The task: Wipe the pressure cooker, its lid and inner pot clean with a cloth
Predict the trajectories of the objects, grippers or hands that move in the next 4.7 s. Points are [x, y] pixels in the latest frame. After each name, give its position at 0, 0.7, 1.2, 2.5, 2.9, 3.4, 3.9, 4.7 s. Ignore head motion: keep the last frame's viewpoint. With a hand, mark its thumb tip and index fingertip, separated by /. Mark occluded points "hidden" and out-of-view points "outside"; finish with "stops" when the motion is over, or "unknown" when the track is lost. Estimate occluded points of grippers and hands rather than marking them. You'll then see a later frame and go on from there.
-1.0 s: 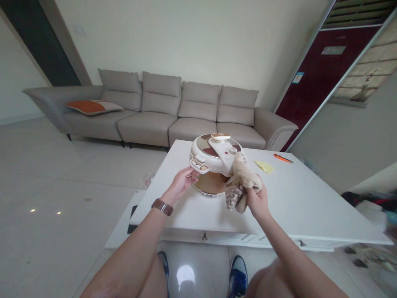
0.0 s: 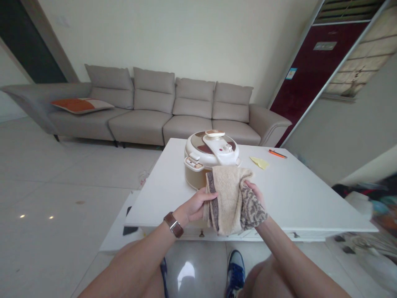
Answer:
beige patterned cloth: [231, 199] [227, 196] hidden [201, 140] [200, 137] [208, 141] [215, 146] [213, 143]
left hand: [219, 196]/[223, 190] [212, 190]/[219, 189] unknown

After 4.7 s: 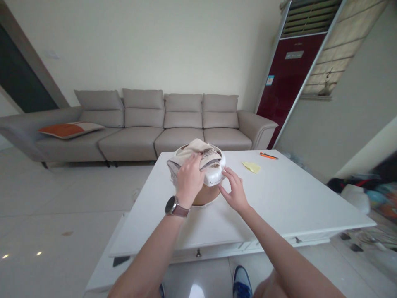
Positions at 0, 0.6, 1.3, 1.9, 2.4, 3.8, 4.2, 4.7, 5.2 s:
beige patterned cloth: [195, 157] [197, 167] [194, 198] [196, 200] [200, 200] [197, 202] [184, 207] [200, 211] [197, 211]
left hand: [201, 167]/[203, 155] [201, 184]/[208, 170] [190, 210]/[201, 202] [194, 208]/[204, 201] [194, 206]/[206, 203] [193, 208]/[204, 205] [180, 214]/[191, 209] [198, 218]/[210, 213] [193, 219]/[204, 214]
right hand: [220, 186]/[221, 172] [219, 186]/[217, 172] [221, 187]/[220, 173] [220, 185]/[218, 171] [232, 184]/[225, 173] [219, 185]/[215, 174] [220, 188]/[215, 175] stops

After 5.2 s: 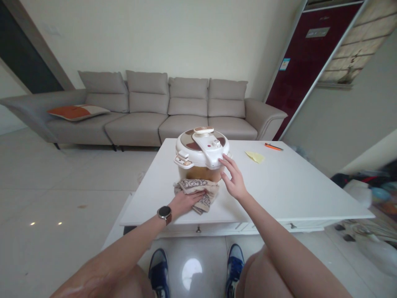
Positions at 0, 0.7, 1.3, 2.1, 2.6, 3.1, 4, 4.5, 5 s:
beige patterned cloth: [198, 193] [193, 194] [207, 193] [207, 192] [192, 204] [155, 173] [172, 173] [168, 167] [174, 174]
left hand: [195, 199]/[205, 196] [189, 203]/[200, 197] [206, 199]/[218, 193] [202, 203]/[210, 192] [186, 194]/[190, 190] [152, 170]/[151, 166] [175, 168]/[174, 166] [171, 162]/[169, 159] [174, 169]/[174, 166]
right hand: [221, 172]/[218, 160] [223, 174]/[219, 162] [223, 173]/[219, 162] [233, 166]/[231, 161] stops

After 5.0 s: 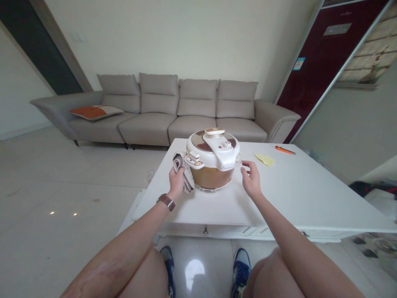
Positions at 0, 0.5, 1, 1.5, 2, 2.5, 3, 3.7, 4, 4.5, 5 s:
beige patterned cloth: [184, 173] [186, 177] [193, 180] [194, 179] [195, 173] [205, 168] [199, 173] [194, 175] [187, 175] [188, 180] [191, 181]
white and gold pressure cooker: [213, 160] [213, 160] [213, 160] [213, 160] [219, 161] [233, 162] [231, 161] [223, 161] [219, 162] stops
left hand: [184, 168]/[184, 166] [187, 172]/[187, 170] [192, 175]/[191, 173] [195, 173]/[193, 170] [197, 169]/[195, 166] [206, 165]/[207, 163] [202, 170]/[202, 169] [194, 171]/[194, 168] [188, 171]/[188, 170] [188, 177]/[189, 177] [191, 176]/[192, 178]
right hand: [242, 168]/[241, 163] [242, 167]/[242, 163] [239, 162]/[239, 164] [239, 160]/[240, 164] [242, 166]/[244, 170] [253, 170]/[254, 174] [249, 172]/[250, 176] [220, 171]/[219, 176] [201, 173]/[200, 176] [213, 181]/[216, 192] [255, 166]/[255, 175]

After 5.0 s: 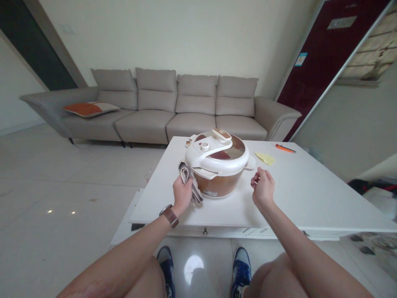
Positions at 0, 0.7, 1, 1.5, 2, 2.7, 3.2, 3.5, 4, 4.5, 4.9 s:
beige patterned cloth: [190, 182] [195, 178] [198, 173] [189, 146] [212, 157] [212, 157] [213, 154] [213, 153] [214, 155] [229, 151] [233, 150]
white and gold pressure cooker: [217, 164] [220, 162] [224, 158] stops
left hand: [191, 177]/[192, 179] [196, 174]/[197, 175] [201, 170]/[201, 170] [195, 162]/[194, 156] [215, 177]/[230, 164] [213, 176]/[216, 162] [201, 173]/[209, 160] [199, 173]/[206, 162] [200, 175]/[208, 165] [205, 180]/[215, 174] [207, 181]/[217, 177]
right hand: [257, 167]/[257, 176] [254, 162]/[253, 168] [256, 158]/[254, 164] [262, 165]/[260, 167] [250, 174]/[248, 169] [228, 181]/[224, 167] [209, 172]/[213, 157] [212, 170]/[212, 166] [218, 167]/[216, 167] [242, 152]/[242, 152] [229, 164]/[235, 145]

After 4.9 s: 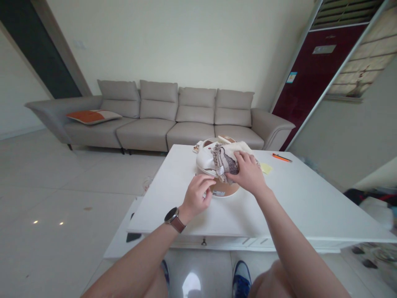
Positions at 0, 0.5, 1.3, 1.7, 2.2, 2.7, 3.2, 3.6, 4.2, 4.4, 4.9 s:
beige patterned cloth: [232, 159] [234, 159] [233, 158] [236, 153] [240, 150] [232, 155] [250, 133] [225, 144] [238, 144] [232, 148] [232, 141]
left hand: [208, 189]/[217, 185] [209, 190]/[218, 189] [210, 191]/[218, 190] [206, 192]/[214, 192] [206, 192]/[214, 191] [206, 191]/[213, 191] [205, 191]/[212, 191] [209, 192]/[216, 191] [212, 194]/[220, 193] stops
right hand: [229, 172]/[233, 154] [232, 169]/[230, 156] [229, 167]/[228, 158] [237, 158]/[240, 153] [242, 156]/[242, 154] [238, 163]/[238, 158] [250, 142]/[249, 137] [232, 150]/[232, 140] [240, 153]/[240, 149] [234, 157]/[235, 154] [233, 150]/[230, 146]

